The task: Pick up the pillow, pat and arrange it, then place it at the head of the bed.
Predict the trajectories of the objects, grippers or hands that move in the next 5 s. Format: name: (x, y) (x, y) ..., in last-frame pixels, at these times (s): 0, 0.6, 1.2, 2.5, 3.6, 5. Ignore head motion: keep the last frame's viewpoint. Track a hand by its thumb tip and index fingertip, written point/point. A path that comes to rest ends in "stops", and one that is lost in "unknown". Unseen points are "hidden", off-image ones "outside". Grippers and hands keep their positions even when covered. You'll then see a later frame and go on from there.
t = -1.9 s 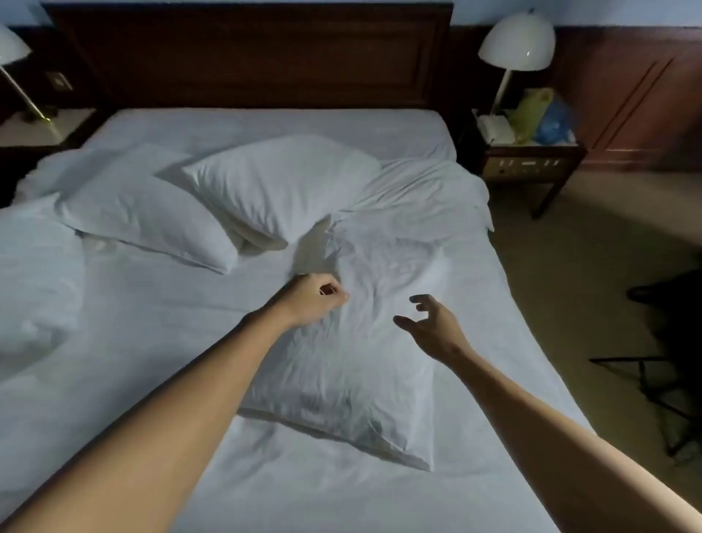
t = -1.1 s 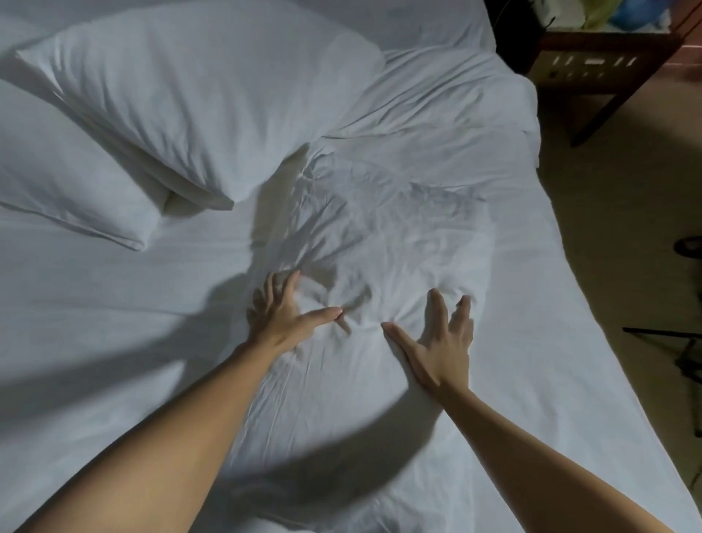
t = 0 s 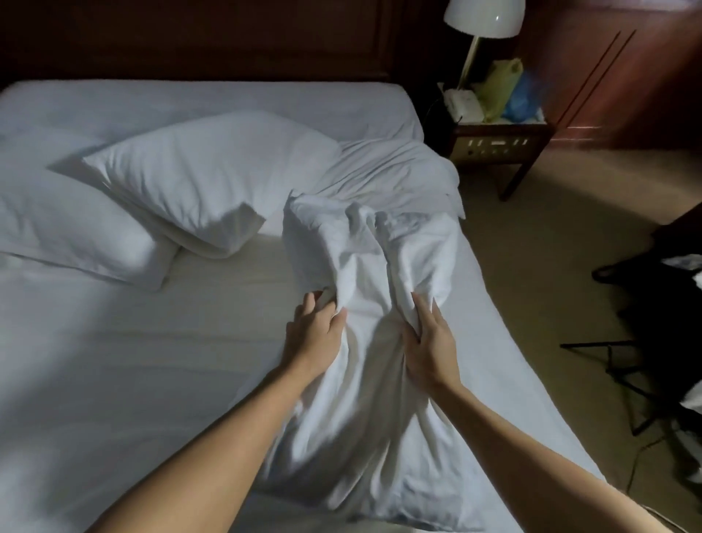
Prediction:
white pillow: (371, 363) outside outside (487, 37) (336, 46) (310, 100)
left hand: (339, 311)/(336, 322) (681, 264)/(638, 279) outside outside/(442, 1) (313, 24)/(313, 34) (282, 75)/(268, 77)
right hand: (407, 324)/(411, 293) outside outside outside (315, 12)/(303, 8) (313, 68)/(316, 71)

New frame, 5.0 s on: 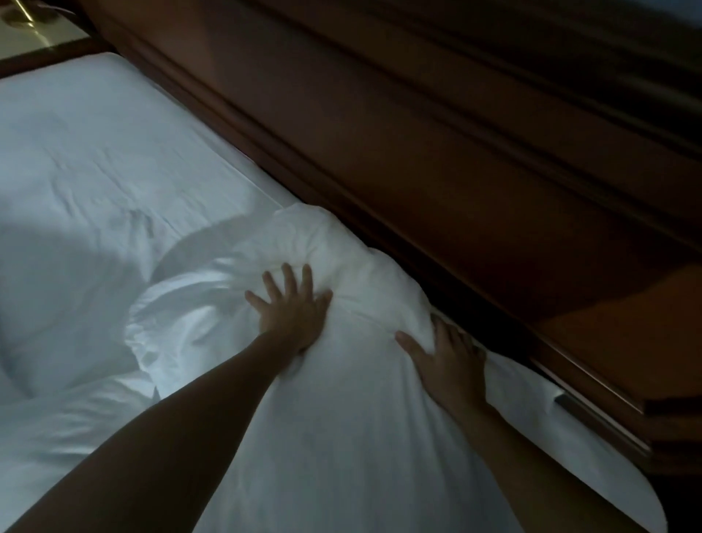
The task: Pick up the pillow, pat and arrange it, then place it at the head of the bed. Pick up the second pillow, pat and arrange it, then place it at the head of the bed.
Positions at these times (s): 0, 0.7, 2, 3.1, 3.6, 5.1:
white pillow: (346, 385) (352, 383) (396, 296) (395, 297) (403, 304) (436, 295)
left hand: (326, 290)/(303, 265) (290, 235)/(288, 237) (325, 158)/(294, 129) (305, 139)/(300, 161) (300, 130)/(296, 154) outside
right hand: (401, 336)/(429, 319) (427, 311)/(427, 284) (494, 300)/(571, 258) (543, 305)/(532, 323) (557, 309)/(542, 331) outside

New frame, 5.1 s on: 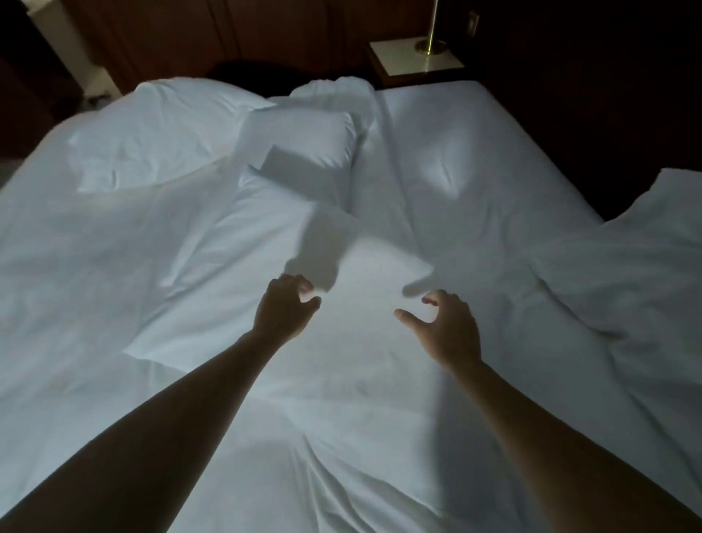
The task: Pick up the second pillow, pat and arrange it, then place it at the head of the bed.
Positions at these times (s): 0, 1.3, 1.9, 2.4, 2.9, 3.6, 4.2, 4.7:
white pillow: (642, 308) (642, 308) (642, 308) (642, 308) (642, 308) (642, 308) (642, 308) outside
white pillow: (296, 291) (282, 290) (474, 299) (662, 364) (643, 404) (635, 403) stops
left hand: (315, 301)/(309, 293) (282, 321)/(232, 340) (418, 292)/(363, 277) (618, 307)/(559, 282) (624, 343)/(548, 326) (567, 336)/(559, 315) outside outside
right hand: (398, 312)/(423, 306) (384, 260)/(393, 257) (597, 251)/(606, 260) outside outside outside outside outside

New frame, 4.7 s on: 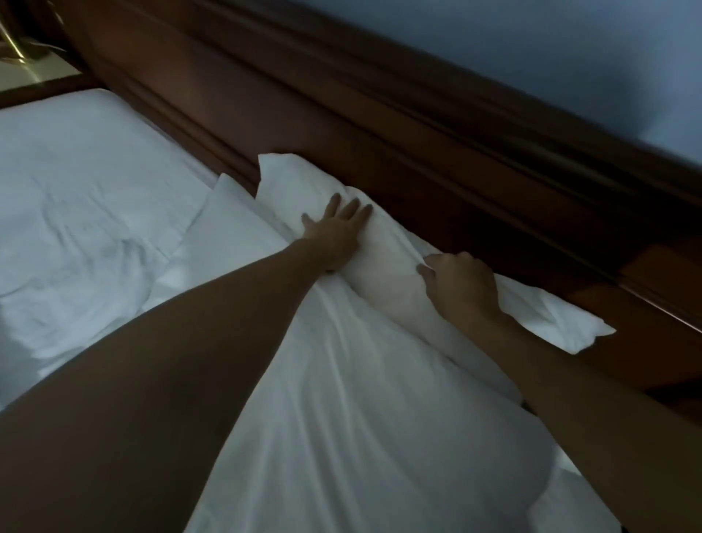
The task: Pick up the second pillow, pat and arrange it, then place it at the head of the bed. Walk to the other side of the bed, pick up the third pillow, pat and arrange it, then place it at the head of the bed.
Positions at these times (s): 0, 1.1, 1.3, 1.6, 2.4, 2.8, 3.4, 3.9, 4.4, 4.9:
white pillow: (411, 269) (285, 199) stops
white pillow: (351, 385) (336, 403) (335, 409) (324, 418) (296, 368) stops
left hand: (350, 241)/(365, 207) (340, 241)/(315, 213) (308, 297)/(271, 268) (270, 327)/(262, 309) unknown
right hand: (423, 263)/(434, 275) (375, 309)/(382, 274) (334, 364)/(340, 307) (333, 359)/(346, 308) unknown

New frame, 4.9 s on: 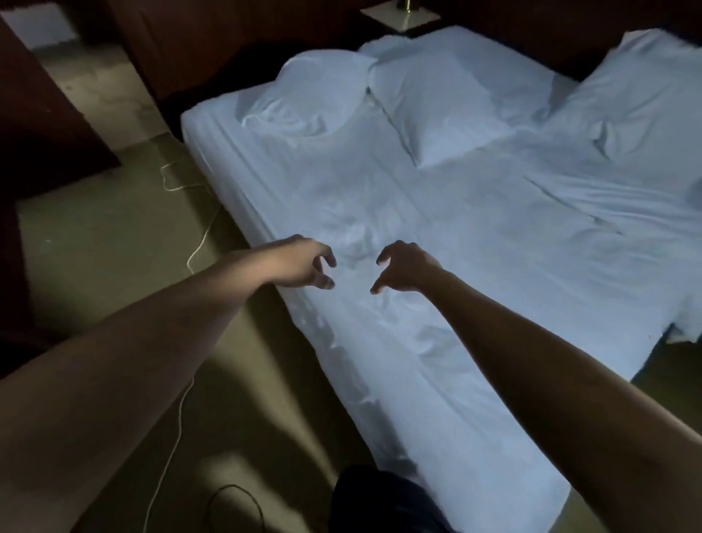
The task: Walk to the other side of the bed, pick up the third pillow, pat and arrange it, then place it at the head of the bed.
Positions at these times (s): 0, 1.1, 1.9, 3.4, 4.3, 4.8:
left hand: (336, 286)/(333, 267) (200, 70)/(212, 69) outside outside (317, 26)/(324, 35) (329, 57)/(339, 73)
right hand: (369, 292)/(376, 264) (231, 94)/(251, 89) (214, 24)/(233, 22) outside/(290, 3) (304, 36)/(294, 53) (312, 57)/(294, 63)

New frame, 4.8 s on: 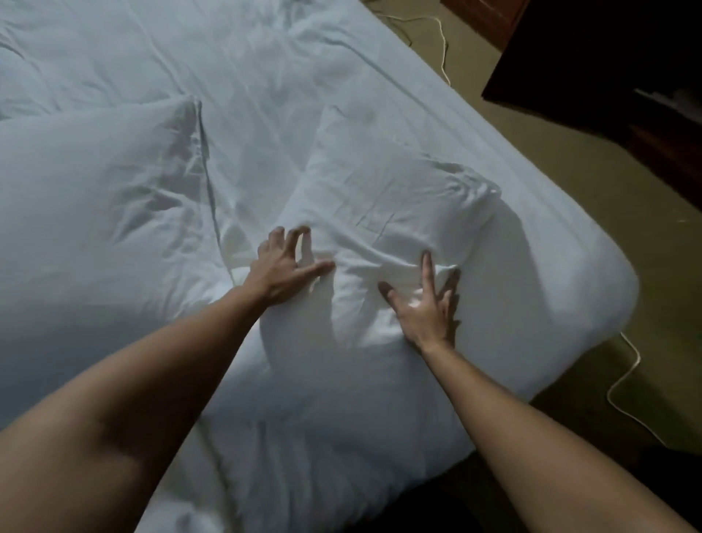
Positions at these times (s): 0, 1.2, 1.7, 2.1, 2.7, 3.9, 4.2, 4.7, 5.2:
white pillow: (362, 275) (204, 418) outside outside outside outside outside outside outside
left hand: (332, 263)/(308, 230) (24, 400)/(56, 356) unknown
right hand: (381, 286)/(429, 253) (193, 330)/(190, 271) outside outside outside outside outside outside outside

